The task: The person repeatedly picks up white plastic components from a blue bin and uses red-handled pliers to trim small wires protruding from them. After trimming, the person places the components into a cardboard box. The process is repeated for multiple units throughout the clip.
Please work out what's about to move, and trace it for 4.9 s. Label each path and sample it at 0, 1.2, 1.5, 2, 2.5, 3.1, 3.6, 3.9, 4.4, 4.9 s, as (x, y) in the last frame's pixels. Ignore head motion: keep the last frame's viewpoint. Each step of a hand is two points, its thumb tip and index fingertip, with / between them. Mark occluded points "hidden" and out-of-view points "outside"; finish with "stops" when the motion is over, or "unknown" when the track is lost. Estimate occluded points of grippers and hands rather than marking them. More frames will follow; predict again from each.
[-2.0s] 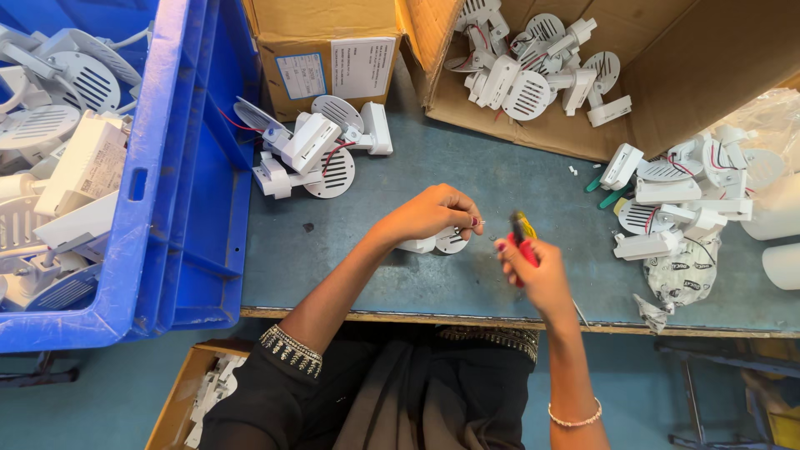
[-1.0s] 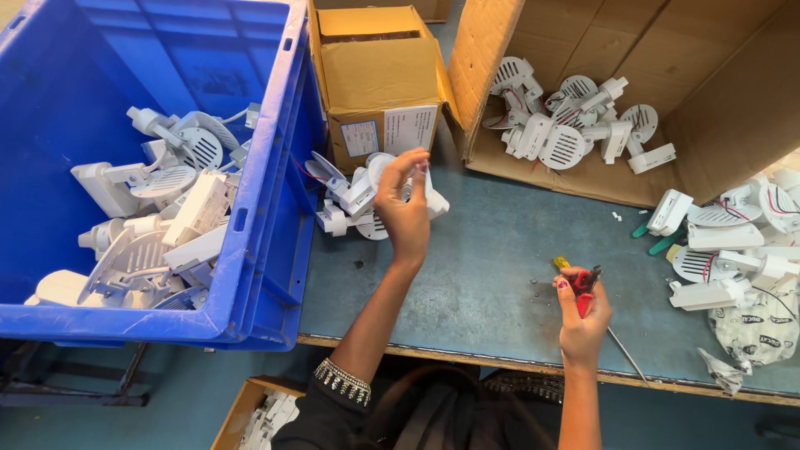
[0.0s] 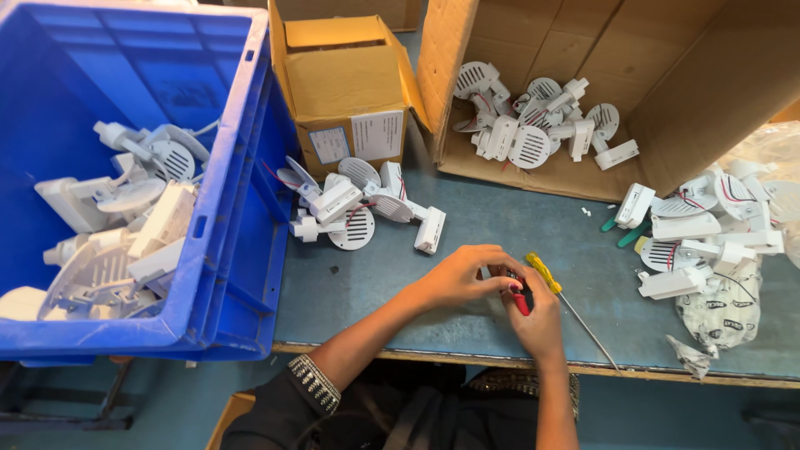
red-handled pliers: (521, 296) (524, 292) (521, 294) (518, 298) (521, 299) (524, 301) (520, 304) (517, 305) (516, 309) (520, 313)
left hand: (515, 291)/(524, 276) (514, 282)/(522, 271) (508, 276)/(518, 272) (510, 275)/(526, 275) (505, 272)/(526, 272) (508, 276)/(526, 277) (510, 277)/(521, 280) (509, 281)/(520, 283) (512, 282)/(521, 288) (515, 287)/(524, 290)
right hand: (504, 291)/(512, 268) (526, 294)/(519, 304) (526, 296)/(518, 310) (519, 305)/(496, 307) (519, 307)/(500, 313) (520, 308)/(505, 319) (513, 311)/(501, 320) (512, 312)/(499, 320) (513, 317)/(500, 324) (518, 321)/(499, 330)

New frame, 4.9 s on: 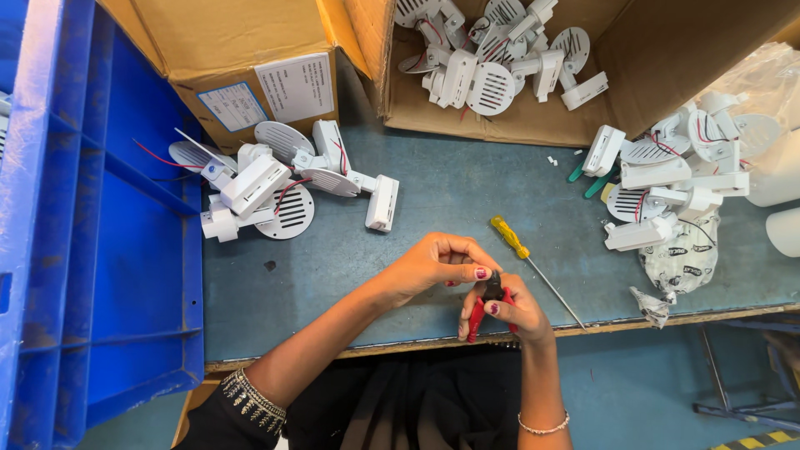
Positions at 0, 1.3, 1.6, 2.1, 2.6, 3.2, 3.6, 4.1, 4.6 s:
red-handled pliers: (491, 300) (504, 344) (512, 323) (506, 333) (503, 341) (783, 439) (480, 308) (546, 265) (529, 274)
left hand: (485, 273)/(495, 273) (497, 325)/(508, 316) (500, 328)/(523, 301) (499, 333)/(525, 322) (494, 336)/(521, 323) (328, 182)/(357, 157) (466, 280)/(480, 278) (507, 56)/(489, 30) (435, 42)/(429, 28)
right hand: (490, 309)/(468, 315) (509, 358)/(469, 365) (521, 320)/(481, 285) (537, 343)/(482, 358) (513, 361)/(483, 372) outside/(764, 394) (458, 306)/(467, 285) (525, 261)/(533, 248) (518, 267)/(528, 246)

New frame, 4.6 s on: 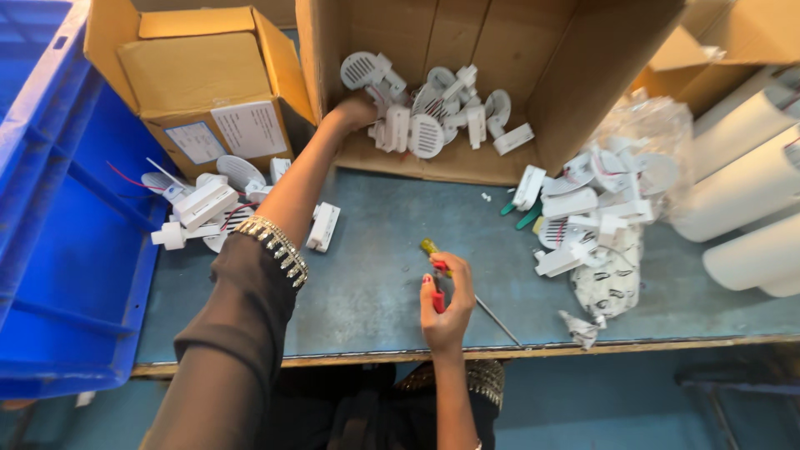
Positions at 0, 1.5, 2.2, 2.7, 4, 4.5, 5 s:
red-handled pliers: (439, 285) (371, 284) (400, 275) (398, 265) (398, 312) stops
white plastic component with wires: (378, 122) (340, 326) (343, 298) (346, 306) (340, 317) stops
left hand: (385, 106)/(382, 96) (312, 257)/(313, 244) (350, 274)/(356, 271) (358, 281)/(361, 282) (358, 296)/(363, 303) stops
right hand: (431, 280)/(435, 259) (346, 290)/(344, 291) (372, 281)/(374, 270) (370, 273)/(370, 275) (385, 330)/(390, 335) (385, 332)/(398, 344) (388, 331)/(401, 344)

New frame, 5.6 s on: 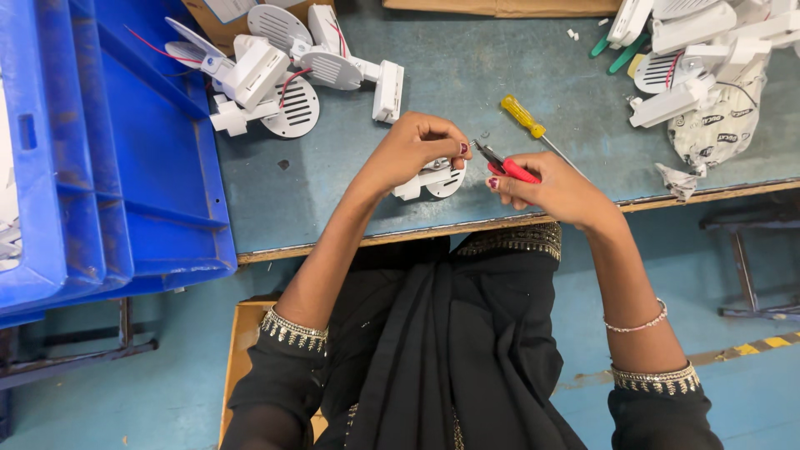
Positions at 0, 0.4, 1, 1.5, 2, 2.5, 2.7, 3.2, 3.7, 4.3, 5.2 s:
red-handled pliers: (504, 165) (502, 166) (554, 136) (524, 158) (514, 157) (515, 156) (512, 150) (523, 157) (520, 167) (519, 157) (518, 147)
white plastic component with wires: (430, 180) (428, 180) (426, 155) outside (414, 33) (414, 33) (414, 33) (418, 20) (346, 85) (335, 16) (335, 16)
left hand: (462, 149)/(466, 156) (460, 149)/(466, 156) (432, 122)/(441, 125) outside (525, 329)/(535, 289) outside/(624, 409) (611, 299)/(630, 257) (442, 11)/outside (371, 95)/(356, 96) (445, 285)/(444, 276) outside/(343, 414)
right hand: (494, 186)/(500, 195) (489, 183)/(505, 198) (531, 133)/(533, 123) (511, 156)/(525, 133) (499, 159)/(512, 134) (497, 158)/(510, 134) (501, 158)/(512, 128) (508, 156)/(520, 132) (505, 162)/(509, 146) (503, 160)/(512, 138) (504, 156)/(518, 128)

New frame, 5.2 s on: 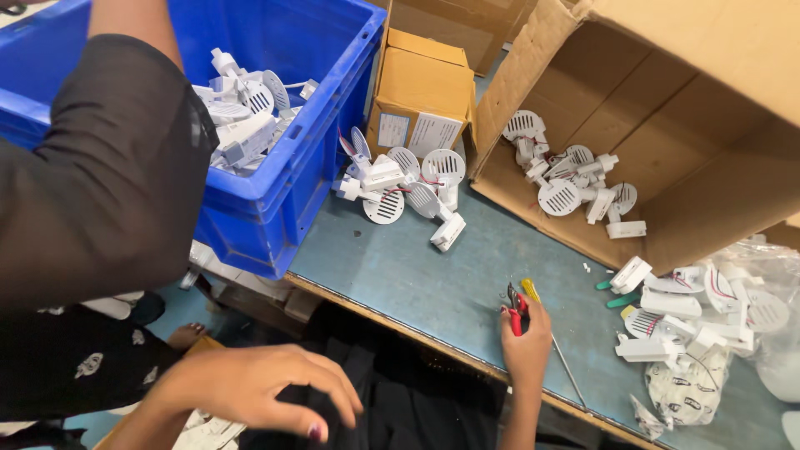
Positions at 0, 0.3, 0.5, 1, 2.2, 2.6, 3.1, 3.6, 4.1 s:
red-handled pliers: (516, 310) (508, 318) (511, 314) (515, 316) (524, 321) (527, 329) (479, 342) (464, 339) (467, 347)
white plastic component with wires: (526, 131) (526, 131) (526, 131) (526, 131) (514, 146) (546, 189) (436, 304) (442, 295) (444, 291)
left hand: (300, 424)/(316, 413) (214, 364)/(264, 334) (274, 328)/(304, 303) (384, 104)/(379, 96) (523, 145)/(519, 138) (519, 190)/(523, 181) (426, 305)/(435, 312) (441, 322)/(441, 319) (446, 328)/(463, 319)
right hand: (504, 311)/(520, 298) (498, 318)/(514, 305) (500, 315)/(517, 303) (502, 315)/(518, 303) (512, 317)/(522, 304) (514, 322)/(525, 310) (467, 336)/(459, 336) (450, 341)/(443, 342) (458, 343)/(461, 337)

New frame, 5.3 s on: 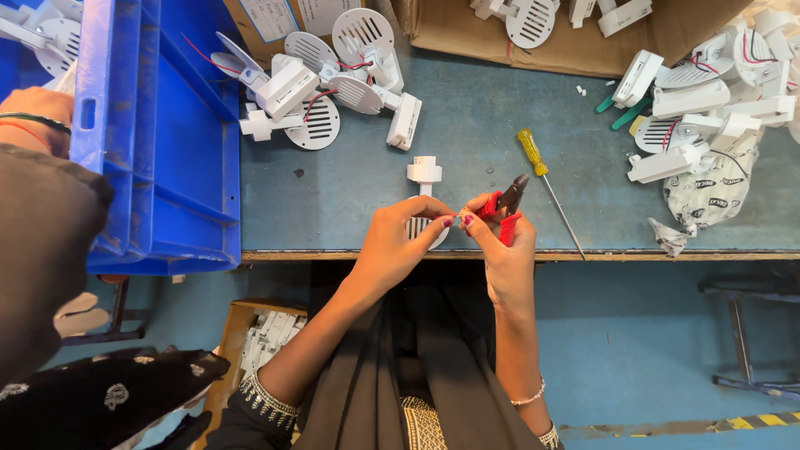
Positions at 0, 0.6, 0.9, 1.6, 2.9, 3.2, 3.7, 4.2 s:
red-handled pliers: (505, 207) (506, 209) (504, 207) (469, 267) (474, 267) (484, 261) (555, 187) (546, 190)
white plastic component with wires: (425, 206) (429, 212) (425, 213) (423, 218) (422, 217) (422, 217) (393, 198) (306, 5)
left hand: (447, 222)/(450, 216) (449, 219)/(454, 220) (449, 223)/(454, 222) (443, 237)/(446, 237) (445, 241)/(448, 240) (441, 236)/(446, 235) (376, 157)/(388, 160) outside
right hand: (470, 217)/(473, 206) (473, 214)/(475, 203) (470, 214)/(471, 204) (458, 276)/(448, 278) (457, 275)/(460, 290) (470, 263)/(470, 274) (535, 177)/(535, 170) (527, 184)/(527, 177)

